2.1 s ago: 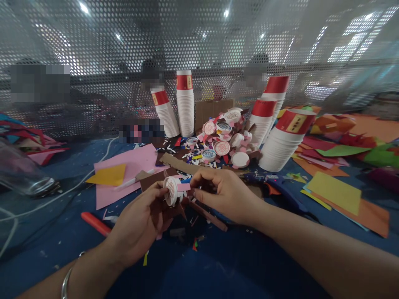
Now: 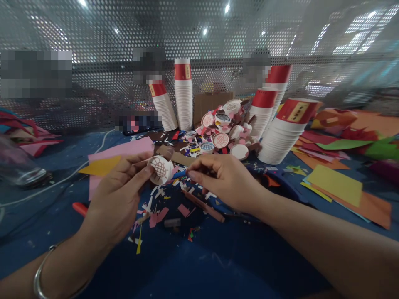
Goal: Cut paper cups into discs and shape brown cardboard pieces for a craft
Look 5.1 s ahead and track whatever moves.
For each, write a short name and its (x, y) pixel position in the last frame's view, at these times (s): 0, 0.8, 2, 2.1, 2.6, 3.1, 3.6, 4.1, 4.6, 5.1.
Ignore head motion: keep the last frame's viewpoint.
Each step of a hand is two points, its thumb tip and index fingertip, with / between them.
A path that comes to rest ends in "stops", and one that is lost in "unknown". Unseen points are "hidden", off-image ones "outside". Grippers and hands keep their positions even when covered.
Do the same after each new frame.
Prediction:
white paper disc with brown grid pattern: (160, 170) (175, 181) (170, 168) (169, 169) (166, 171) (172, 183) (178, 188) (180, 190) stops
blue hot glue gun: (277, 179) (277, 179) (277, 179) (277, 179) (278, 173) (303, 167) (284, 149) (276, 167) (269, 182) (268, 180)
left hand: (155, 163)/(152, 155) (170, 176)/(161, 154) (161, 166)/(168, 163) (161, 166)/(166, 164) (163, 171)/(167, 165) (172, 182)/(167, 174) (177, 190)/(172, 188) (176, 190)/(175, 188) (176, 194)/(174, 190) (175, 195)/(175, 191)
right hand: (189, 175)/(188, 180) (179, 179)/(181, 179) (265, 163)/(266, 167) (279, 176)/(283, 177) (284, 180)/(287, 180) (305, 177)/(311, 180) (268, 182)/(294, 212) unknown

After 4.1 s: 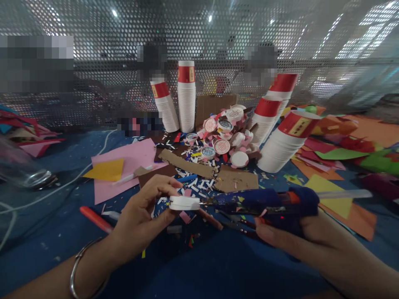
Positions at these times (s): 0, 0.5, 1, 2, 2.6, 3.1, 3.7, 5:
white paper disc with brown grid pattern: (185, 203) (186, 205) (186, 206) (187, 207) (187, 208) (189, 211) (189, 216) (182, 199)
blue hot glue gun: (276, 198) (269, 208) (269, 209) (271, 212) (277, 215) (264, 219) (264, 221) (283, 193)
left hand: (180, 203)/(180, 202) (181, 207)/(180, 204) (180, 208)/(181, 205) (180, 210)/(182, 207) (178, 211)/(182, 207) (175, 211)/(185, 211) (175, 216)/(185, 220) (180, 203)/(183, 196)

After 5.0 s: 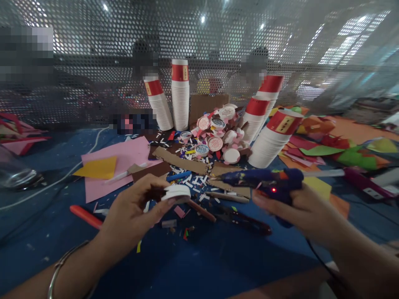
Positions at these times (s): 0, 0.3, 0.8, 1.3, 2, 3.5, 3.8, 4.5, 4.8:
white paper disc with brown grid pattern: (176, 194) (176, 185) (171, 177) (164, 173) (161, 170) (177, 193) stops
blue hot glue gun: (268, 182) (266, 173) (262, 181) stops
small pink paper strip: (180, 212) (180, 212) (180, 212) (177, 213) hidden (187, 185) (188, 186) (190, 184) (190, 182)
brown marker pen: (199, 210) (199, 210) (199, 210) (198, 217) (196, 226) (194, 218) stops
left hand: (174, 197)/(177, 191) (174, 186)/(174, 181) (168, 180)/(166, 174) (162, 173)/(162, 168) (157, 168)/(157, 168) (177, 197)/(171, 194) (178, 198)/(171, 196) stops
right hand: (252, 198)/(265, 214) (257, 176)/(272, 195) (263, 183)/(269, 186) (179, 212)/(178, 208) (184, 211)/(181, 214) (186, 186)/(193, 184) (186, 186)/(193, 184) (185, 191)/(192, 184) (186, 193)/(192, 183)

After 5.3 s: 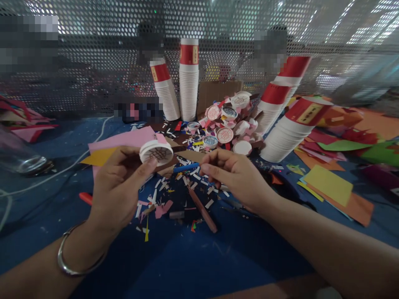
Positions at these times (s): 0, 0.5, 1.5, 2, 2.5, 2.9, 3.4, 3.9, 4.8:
white paper disc with brown grid pattern: (156, 153) (161, 157) (166, 160) (168, 161) (179, 174) (180, 177) (180, 179) (180, 180) (176, 179)
small pink paper strip: (161, 139) (169, 145) (174, 149) (176, 152) (189, 167) hidden hidden hidden (184, 171)
small pink paper strip: (167, 206) (167, 206) (167, 209) (180, 204) (198, 177) (195, 175) (188, 178) (187, 181) hidden
left hand: (157, 159)/(150, 154) (159, 163)/(153, 159) (166, 166)/(159, 162) (167, 167)/(162, 163) (170, 178)/(171, 175) (170, 181)/(173, 181) (175, 184)/(173, 188) (177, 184)/(172, 190) (175, 179)/(173, 183)
right hand: (199, 167)/(200, 168) (173, 207)/(167, 202) (177, 205)/(173, 202) (185, 203)/(185, 207) (199, 177)/(195, 174) (193, 177)/(197, 174) (185, 178)/(195, 183) (183, 179)/(198, 189) (197, 166)/(199, 179)

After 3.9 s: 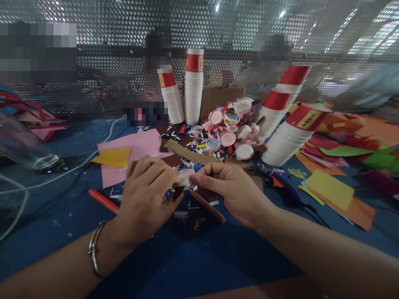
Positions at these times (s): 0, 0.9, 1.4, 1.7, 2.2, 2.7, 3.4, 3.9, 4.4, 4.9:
white paper disc with brown grid pattern: (185, 178) (181, 178) (183, 178) (181, 180) (186, 176) (186, 175) (193, 181) (200, 192) (198, 164) (232, 94)
small pink paper strip: hidden (189, 170) (188, 170) (188, 171) (188, 169) (193, 162) hidden hidden hidden hidden
small pink paper strip: (192, 179) hidden hidden hidden (195, 172) (181, 164) hidden hidden hidden hidden
left hand: (182, 182)/(178, 187) (180, 178)/(179, 181) (182, 181)/(183, 181) (181, 181)/(184, 182) (186, 181)/(184, 180) (190, 177)/(185, 173) (190, 173)/(195, 170) (196, 193)/(198, 192) (198, 165)/(196, 164) (233, 102)/(235, 99)
right hand: (189, 176)/(202, 186) (202, 165)/(203, 177) (202, 184)/(189, 175) (201, 186)/(188, 177) (212, 174)/(200, 174) (206, 165)/(203, 173) (202, 177)/(201, 176) (201, 175)/(200, 177) (207, 180)/(201, 183) (200, 191)/(194, 194)

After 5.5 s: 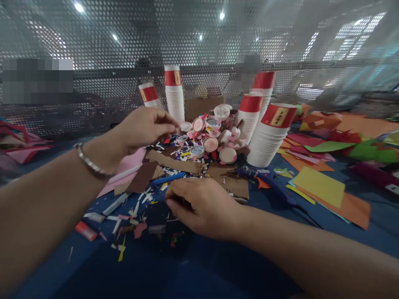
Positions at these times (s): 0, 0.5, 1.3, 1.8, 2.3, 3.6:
dark brown card piece: (143, 176) (144, 171) (150, 179) (152, 187) stops
left hand: (178, 131)/(181, 130) (155, 177)/(145, 165) (145, 183)/(138, 181) (137, 175)/(132, 174) unknown
right hand: (169, 202)/(170, 206) (185, 169)/(198, 181) (186, 175)/(190, 180) (188, 175)/(190, 179) (191, 179)/(191, 181) (190, 179)/(190, 182)

